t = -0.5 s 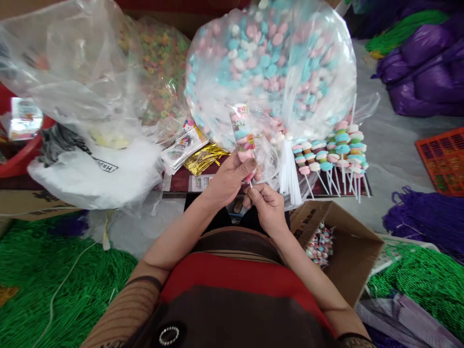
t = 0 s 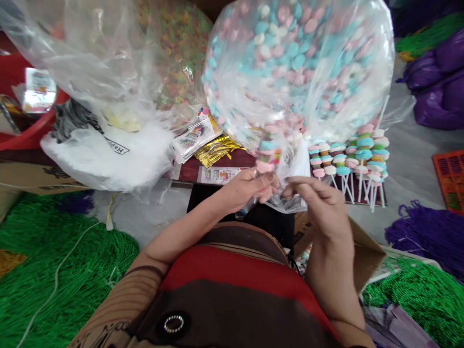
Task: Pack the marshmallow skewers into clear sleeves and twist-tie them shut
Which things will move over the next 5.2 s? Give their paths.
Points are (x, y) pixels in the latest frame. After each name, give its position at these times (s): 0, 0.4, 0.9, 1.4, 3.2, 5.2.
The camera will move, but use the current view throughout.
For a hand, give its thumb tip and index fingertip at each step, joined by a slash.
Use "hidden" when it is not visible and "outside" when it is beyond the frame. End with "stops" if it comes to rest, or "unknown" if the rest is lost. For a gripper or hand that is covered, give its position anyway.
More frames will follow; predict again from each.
sleeved marshmallow skewer: (268, 159) (306, 169) (282, 161) (189, 122) (235, 141) (249, 139)
gold twist tie: hidden hidden hidden hidden (230, 158) (243, 168)
left hand: (283, 175)/(273, 190) (288, 190)/(277, 195) (266, 176)/(263, 181) (196, 134)/(201, 151) unknown
right hand: (287, 187)/(280, 182) (282, 176)/(284, 166) (264, 165)/(271, 160) (233, 145)/(230, 148) (234, 161)/(231, 163) (246, 163)/(245, 170)

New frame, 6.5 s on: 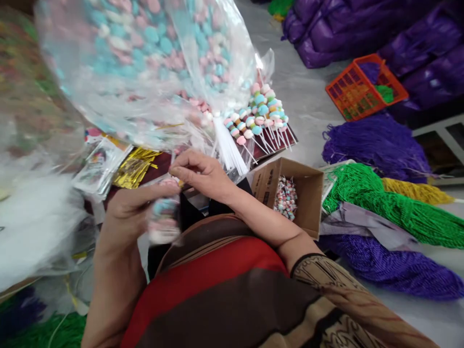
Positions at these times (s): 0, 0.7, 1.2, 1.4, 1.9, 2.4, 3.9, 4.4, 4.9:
sleeved marshmallow skewer: (165, 213) (306, 184) hidden hidden hidden hidden hidden hidden hidden
pink-tipped marshmallow skewer: (234, 129) (234, 129) (234, 129) (234, 129) (234, 129) (234, 129) (236, 132) (225, 158) (216, 164)
left hand: (175, 196)/(181, 188) (173, 183)/(180, 171) (171, 180)/(168, 176) (174, 175)/(171, 175) (167, 170)/(171, 171) (171, 179)/(169, 180) (155, 168)/(165, 175) (155, 166)/(163, 179) (149, 168)/(163, 176)
right hand: (167, 172)/(171, 177) (312, 171)/(313, 174) (243, 156)/(239, 153) (217, 165)/(214, 162) (172, 172)/(175, 165) (185, 167)/(189, 157) (252, 148)/(250, 152) (249, 162)/(249, 164) (250, 163)/(247, 164)

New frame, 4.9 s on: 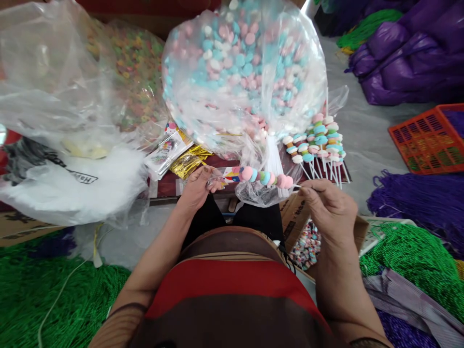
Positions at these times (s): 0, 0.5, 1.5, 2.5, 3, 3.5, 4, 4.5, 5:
clear printed sleeve: (220, 178) (225, 178) (233, 179) (230, 170) (224, 167) (223, 153) (227, 153) (220, 149) (274, 170)
pink-tipped marshmallow skewer: (265, 178) (269, 177) (265, 182) (236, 173) (225, 168) (222, 152) (226, 153) (218, 152) (265, 172)
left hand: (210, 164)/(213, 173) (213, 165)/(216, 174) (218, 167)/(222, 175) (234, 173)/(232, 175) (225, 155)/(233, 162) (244, 174)/(248, 181) (221, 173)/(233, 158) (240, 173)/(241, 188) (262, 192)/(257, 198)
right hand: (302, 187)/(297, 187) (302, 188)/(299, 187) (297, 189)/(298, 190) (262, 193)/(259, 192) (248, 191)/(242, 188) (243, 191)/(239, 199) (247, 187)/(243, 194) (241, 195)/(239, 200) (254, 180)/(258, 175)

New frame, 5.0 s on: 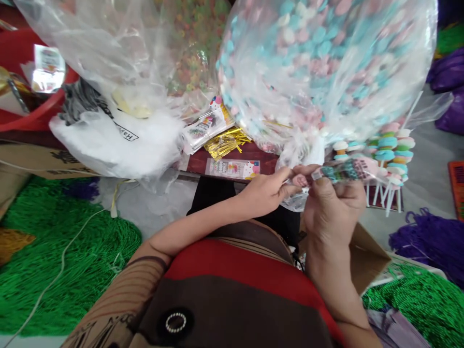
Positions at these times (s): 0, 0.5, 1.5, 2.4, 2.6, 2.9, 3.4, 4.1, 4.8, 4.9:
clear printed sleeve: (339, 173) (316, 158) (169, 96) (241, 121) (244, 120) (261, 128) (270, 133) (270, 174) (241, 138) (243, 182)
pink-tipped marshmallow skewer: (339, 173) (316, 158) (169, 96) (241, 121) (244, 120) (261, 128) (270, 133) (270, 174) (241, 138) (243, 182)
gold twist tie: hidden hidden hidden (239, 143) (240, 143) (245, 156) (260, 155) (258, 162) (256, 168) (255, 168)
left hand: (310, 194)/(297, 198) (286, 176)/(279, 183) (183, 112)/(191, 130) (243, 138)/(233, 152) (242, 132)/(233, 153) (248, 142)/(241, 170) (260, 148)/(256, 172) (234, 144)/(280, 153) (217, 118)/(261, 148) (234, 132)/(260, 169)
right hand: (313, 178)/(316, 174) (294, 159)/(297, 157) (240, 126)/(234, 131) (243, 146)/(241, 153) (243, 146)/(242, 152) (244, 152)/(250, 159) (259, 153)/(257, 160) (267, 151)/(260, 151) (256, 162)/(253, 170) (256, 159)/(253, 167)

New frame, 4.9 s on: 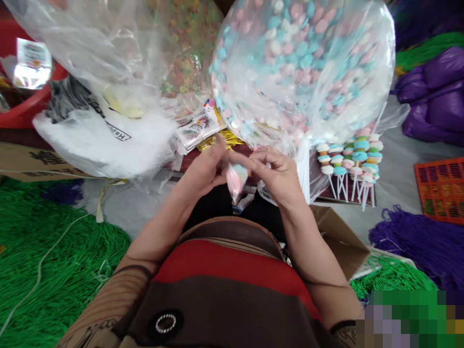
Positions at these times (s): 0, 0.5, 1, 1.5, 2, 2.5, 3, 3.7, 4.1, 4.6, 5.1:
clear printed sleeve: (236, 180) (238, 146) (247, 172) (243, 176) (247, 171) (288, 201) (323, 232) hidden hidden hidden hidden
pink-tipped marshmallow skewer: (236, 180) (238, 146) (247, 172) (243, 176) (247, 171) (288, 201) (323, 232) hidden hidden hidden hidden
gold twist tie: (248, 167) (245, 169) (256, 156) (252, 153) (253, 156) (313, 207) hidden hidden hidden hidden hidden
clear printed sleeve: (223, 163) (223, 163) (223, 163) (223, 163) (223, 163) (223, 163) (237, 169) (258, 164) (265, 173) (278, 182) (286, 183)
left hand: (227, 132)/(252, 168) (228, 136)/(254, 155) (253, 162)/(252, 158) (255, 157)/(259, 152) (253, 163)/(258, 154) (270, 200)/(282, 186) (236, 166)/(233, 161) (258, 164)/(255, 165) (262, 166)/(249, 176) (266, 180)/(253, 185) (271, 179)/(260, 184)
right hand: (248, 159)/(245, 166) (248, 161)/(242, 165) (257, 156)/(251, 159) (255, 160)/(248, 154) (255, 159)/(252, 162) (305, 205)/(301, 206) (345, 217)/(339, 212) (262, 164)/(260, 165) (274, 165)/(275, 181) (281, 169)/(280, 187) (288, 170)/(277, 169)

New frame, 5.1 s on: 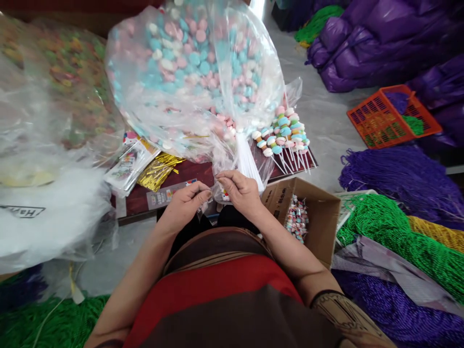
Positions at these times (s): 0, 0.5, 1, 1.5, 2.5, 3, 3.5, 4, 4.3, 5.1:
clear printed sleeve: (213, 195) (200, 179) (193, 184) (196, 187) (199, 208) (197, 199) (186, 196) (203, 199) (196, 199) (192, 190)
white-tipped marshmallow skewer: (262, 144) (261, 144) (257, 163) (243, 173) (229, 178) (215, 186) (214, 179) (218, 142) (233, 147) (249, 158)
left hand: (211, 191)/(208, 197) (192, 181)/(197, 183) (187, 186)/(194, 184) (189, 188)/(197, 185) (200, 187)/(210, 183) (194, 180)/(210, 178) (168, 179)/(198, 174) (210, 196)/(213, 189) (201, 189)/(206, 192) (183, 193)/(188, 189)
right hand: (221, 176)/(215, 178) (272, 162)/(270, 162) (268, 170)/(268, 169) (266, 174)/(266, 174) (254, 182)/(255, 182) (238, 203)/(232, 200) (226, 200)/(225, 205) (214, 176)/(221, 181) (205, 184)/(221, 187) (259, 181)/(252, 184)

